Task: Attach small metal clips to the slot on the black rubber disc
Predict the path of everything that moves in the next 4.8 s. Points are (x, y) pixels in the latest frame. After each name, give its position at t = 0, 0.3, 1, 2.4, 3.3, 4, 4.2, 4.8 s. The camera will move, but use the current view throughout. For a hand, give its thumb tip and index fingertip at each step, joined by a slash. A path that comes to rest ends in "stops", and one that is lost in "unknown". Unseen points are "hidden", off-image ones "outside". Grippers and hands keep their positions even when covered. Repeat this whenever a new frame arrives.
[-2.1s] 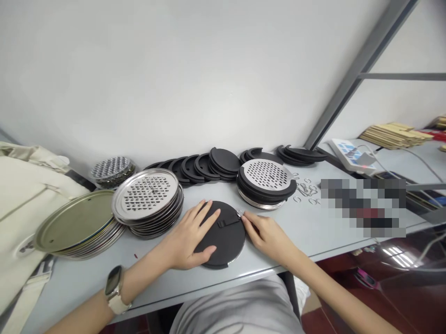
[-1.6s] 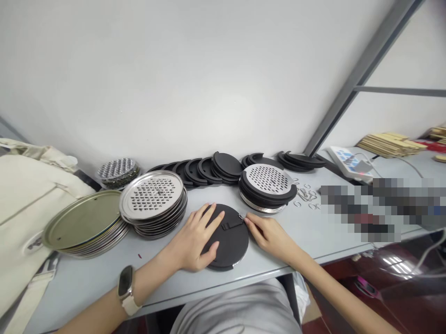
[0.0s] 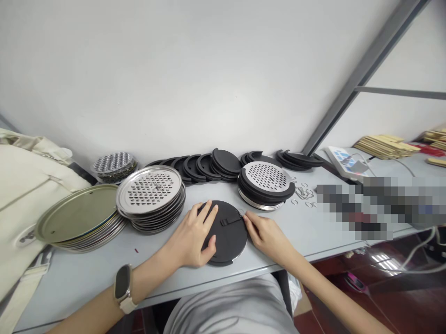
left hand: (210, 238)/(221, 207) (209, 238)/(219, 207) (211, 234)/(218, 205) (218, 266)/(220, 207) (217, 270)/(221, 208) stops
right hand: (245, 218)/(245, 227) (245, 218)/(244, 224) (244, 221)/(246, 230) (247, 214)/(249, 225) (249, 215)/(247, 218) (255, 215)/(248, 213) (253, 213)/(246, 209) (248, 214)/(241, 210)

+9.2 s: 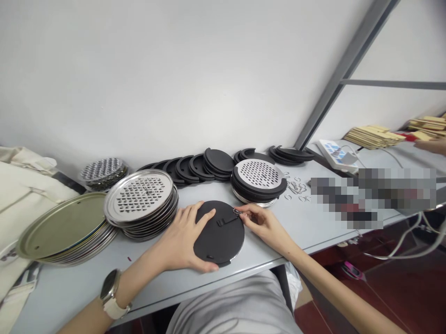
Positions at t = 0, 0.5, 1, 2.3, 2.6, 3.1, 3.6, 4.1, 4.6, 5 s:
right hand: (242, 215)/(234, 211) (242, 216)/(236, 212) (242, 216)/(236, 212) (243, 213)/(236, 208) (243, 213)/(237, 206) (246, 214)/(235, 207) (247, 215)/(240, 197) (246, 214)/(240, 197) (248, 215)/(239, 200) (246, 216)/(236, 204)

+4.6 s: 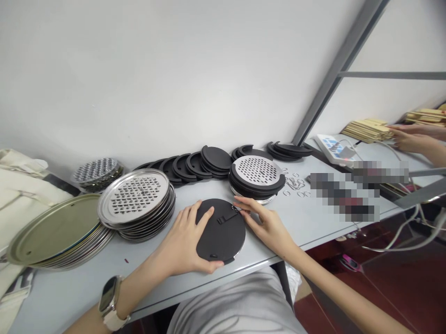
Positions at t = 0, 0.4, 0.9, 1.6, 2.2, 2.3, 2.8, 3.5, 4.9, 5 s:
right hand: (246, 213)/(237, 197) (245, 214)/(235, 202) (245, 214)/(233, 202) (245, 213)/(235, 201) (245, 213)/(235, 201) (245, 213)/(235, 202) (244, 211)/(236, 200) (243, 213)/(236, 201) (245, 214)/(241, 204) (246, 214)/(241, 207)

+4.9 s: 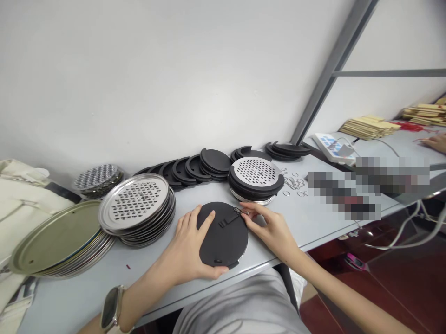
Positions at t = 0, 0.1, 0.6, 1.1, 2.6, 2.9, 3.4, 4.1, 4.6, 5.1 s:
small metal clip: (238, 210) (238, 210) (239, 211) (246, 215) (239, 212) stops
left hand: (221, 269)/(214, 212) (221, 269)/(214, 212) (220, 268)/(214, 212) (220, 265)/(212, 211) (235, 210)/(242, 207) (235, 205)/(241, 210) (235, 209)/(243, 211) (237, 209)/(244, 212) (238, 208)/(243, 212) (230, 202)/(230, 207)
right hand: (245, 216)/(241, 206) (245, 216)/(241, 209) (246, 217)/(243, 215) (247, 218)/(248, 219) (246, 216)/(238, 212) (246, 216)/(238, 212) (244, 217)/(247, 221) (240, 219)/(246, 226) (243, 219)/(240, 226) (242, 221)/(250, 232)

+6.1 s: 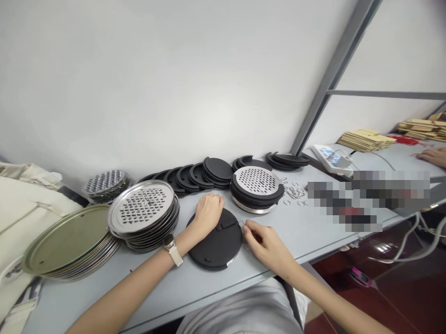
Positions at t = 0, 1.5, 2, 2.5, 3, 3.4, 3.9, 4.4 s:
right hand: (243, 229)/(253, 241) (240, 226)/(252, 238) (240, 222)/(250, 234) (239, 220)/(249, 232) (238, 219)/(247, 231) (239, 220)/(246, 232) (240, 226)/(249, 236) (239, 221)/(247, 232)

